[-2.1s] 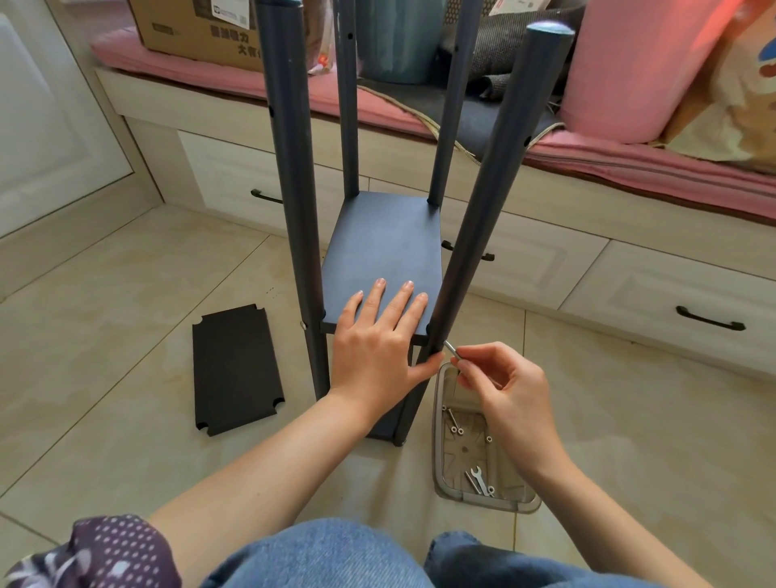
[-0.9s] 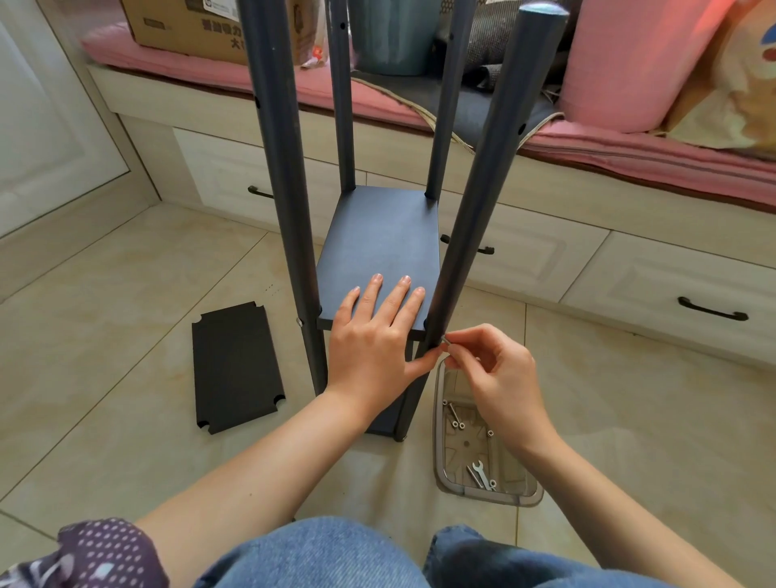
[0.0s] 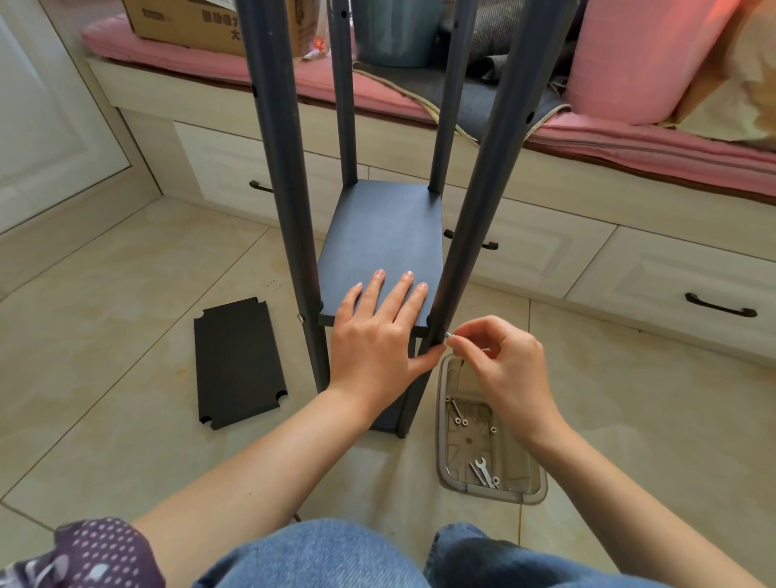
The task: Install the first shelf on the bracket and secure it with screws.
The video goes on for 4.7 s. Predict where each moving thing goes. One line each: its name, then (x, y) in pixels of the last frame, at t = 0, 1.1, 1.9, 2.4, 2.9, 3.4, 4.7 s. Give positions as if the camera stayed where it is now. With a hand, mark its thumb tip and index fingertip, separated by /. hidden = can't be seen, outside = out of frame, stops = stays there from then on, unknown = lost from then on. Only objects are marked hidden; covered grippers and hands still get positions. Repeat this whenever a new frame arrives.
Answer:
silver screw: (449, 336) (445, 338) (441, 341) (440, 344) (437, 344) (434, 342) hidden
left hand: (446, 341)/(414, 285) (408, 318)/(414, 313) (406, 315)/(419, 321) (407, 318)/(420, 318) (404, 319)/(416, 322) (400, 311)/(420, 316) (446, 338)/(430, 283)
right hand: (449, 339)/(451, 336) (448, 339)/(432, 305) (443, 341)/(425, 310) (442, 341)/(431, 314) (438, 344)/(422, 312) (436, 340)/(423, 306) (429, 290)/(416, 311)

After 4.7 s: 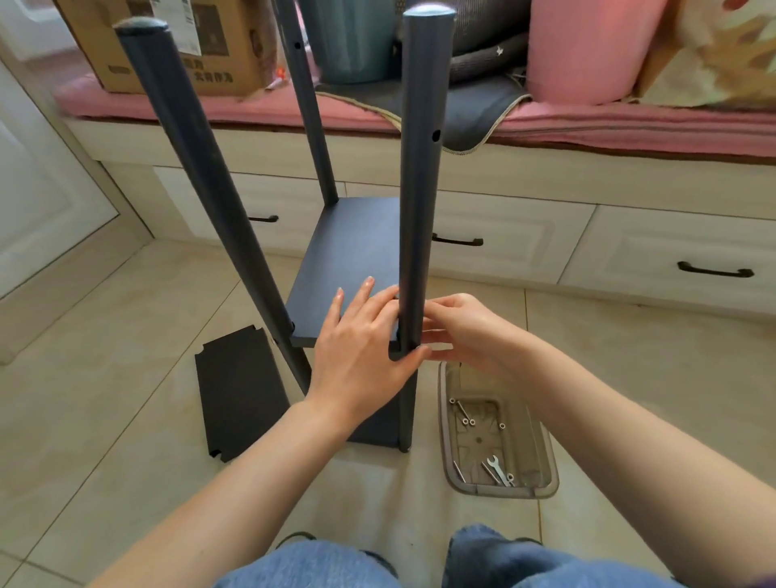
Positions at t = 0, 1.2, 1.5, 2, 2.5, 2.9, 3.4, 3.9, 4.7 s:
dark metal four-post rack: (358, 267) (360, 270) (362, 270) (364, 269) (369, 264) (372, 264) (369, 267) (364, 266) (262, 301)
translucent plastic bin: (496, 430) (510, 419) (534, 418) (525, 413) stops
small silver nut: (472, 422) (472, 422) (472, 422) (472, 422) (492, 417) hidden hidden hidden hidden
left hand: (429, 344)/(408, 291) (428, 343)/(398, 307) (428, 343)/(399, 302) (425, 342)/(400, 307) (421, 342)/(400, 302) (429, 342)/(396, 312) (435, 345)/(405, 309) (439, 338)/(417, 280) (321, 341)/(303, 288)
right hand: (407, 298)/(399, 320) (448, 467)/(446, 425) (474, 459)/(468, 417) (511, 418)/(510, 411) (500, 413)/(493, 413) (506, 411)/(502, 410) (476, 363)/(477, 370) (420, 336)/(409, 346) (351, 333)/(344, 344)

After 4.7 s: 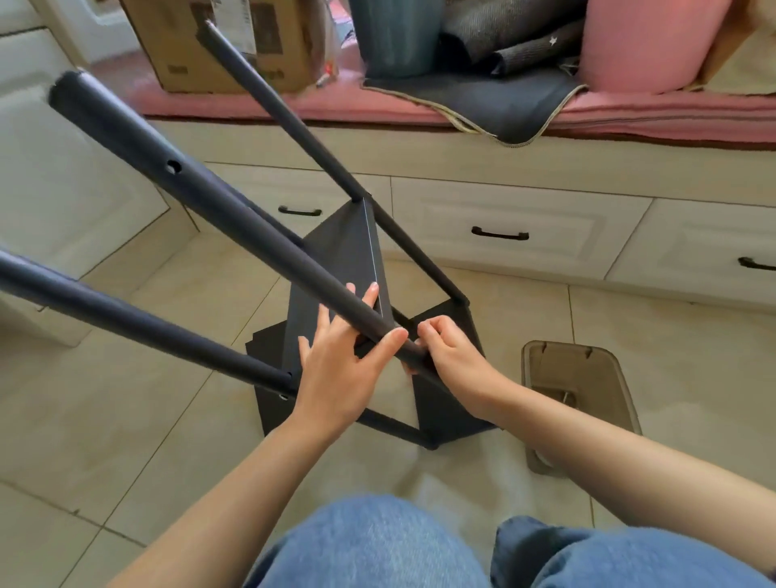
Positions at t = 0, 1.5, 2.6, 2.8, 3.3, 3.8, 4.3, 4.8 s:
dark metal four-post rack: (339, 291) (290, 371) (289, 379) (290, 376) (292, 370) (292, 368) (291, 375) (291, 375)
left hand: (403, 328)/(379, 278) (309, 430)/(289, 402) (307, 456)/(294, 381) (307, 455)/(312, 386) (309, 450)/(312, 409) (311, 454)/(315, 410) (311, 466)/(313, 421) (311, 466)/(312, 422)
right hand: (418, 323)/(410, 333) (335, 398)/(342, 407) (332, 415)/(337, 425) (335, 416)/(340, 424) (321, 423)/(320, 420) (305, 431)/(306, 431) (306, 452)/(305, 447) (306, 451)/(304, 453)

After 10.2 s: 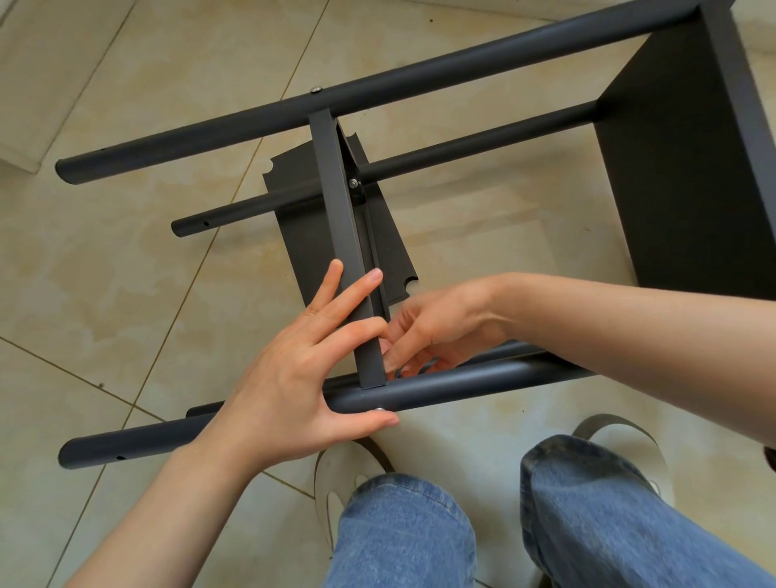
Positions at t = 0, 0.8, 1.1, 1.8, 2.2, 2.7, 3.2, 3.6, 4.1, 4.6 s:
dark metal four-post rack: (349, 250) (351, 246) (357, 238) (367, 232) (368, 230) (370, 215) (347, 159) (377, 36) (481, 4) (532, 38)
silver screw: (380, 410) (382, 404) (384, 390) (384, 388) (385, 385) (377, 359) (347, 287) (505, 149) outside hidden
left hand: (403, 416)/(396, 339) (400, 413)/(403, 314) (403, 402)/(401, 292) (295, 437)/(308, 437) (329, 377)/(334, 371) (320, 346)/(313, 335) (229, 250)/(214, 222) unknown
right hand: (383, 373)/(390, 377) (390, 367)/(389, 379) (410, 357)/(415, 367) (444, 374)/(438, 364) (484, 367)/(446, 350) (483, 343)/(451, 338) (478, 303)/(445, 292) (611, 297)/(562, 231) (729, 393)/(694, 313) unknown

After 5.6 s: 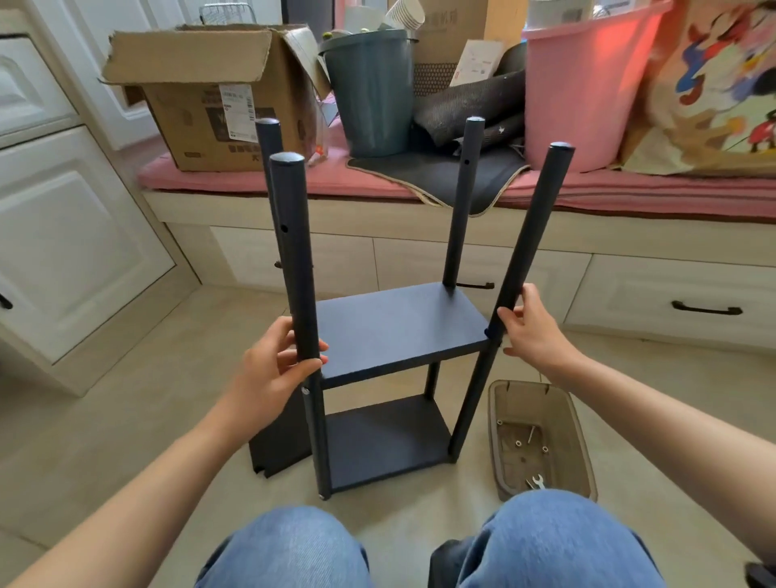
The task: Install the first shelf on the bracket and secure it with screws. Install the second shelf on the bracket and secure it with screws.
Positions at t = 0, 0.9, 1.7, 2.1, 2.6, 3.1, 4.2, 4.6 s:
dark metal four-post rack: (398, 330) (414, 333) (457, 323) stops
black notched shelf panel: (281, 439) (281, 439) (281, 439) (281, 439) (259, 412) (253, 414) (133, 415) (43, 397)
silver screw: (306, 390) hidden (317, 378) (317, 378) (317, 378) (317, 378) hidden hidden
left hand: (319, 360)/(317, 333) (317, 358)/(313, 328) (244, 464)/(246, 456) (249, 475)/(251, 469) (272, 450)/(250, 448) (249, 450)/(236, 454) (130, 405)/(143, 397) outside/(57, 366)
right hand: (500, 307)/(503, 288) (515, 345)/(523, 327) (366, 435)/(370, 438) (309, 459)/(317, 464) (307, 446)/(321, 443) (296, 444)/(315, 435) (226, 417)/(237, 417) (192, 381)/(192, 380)

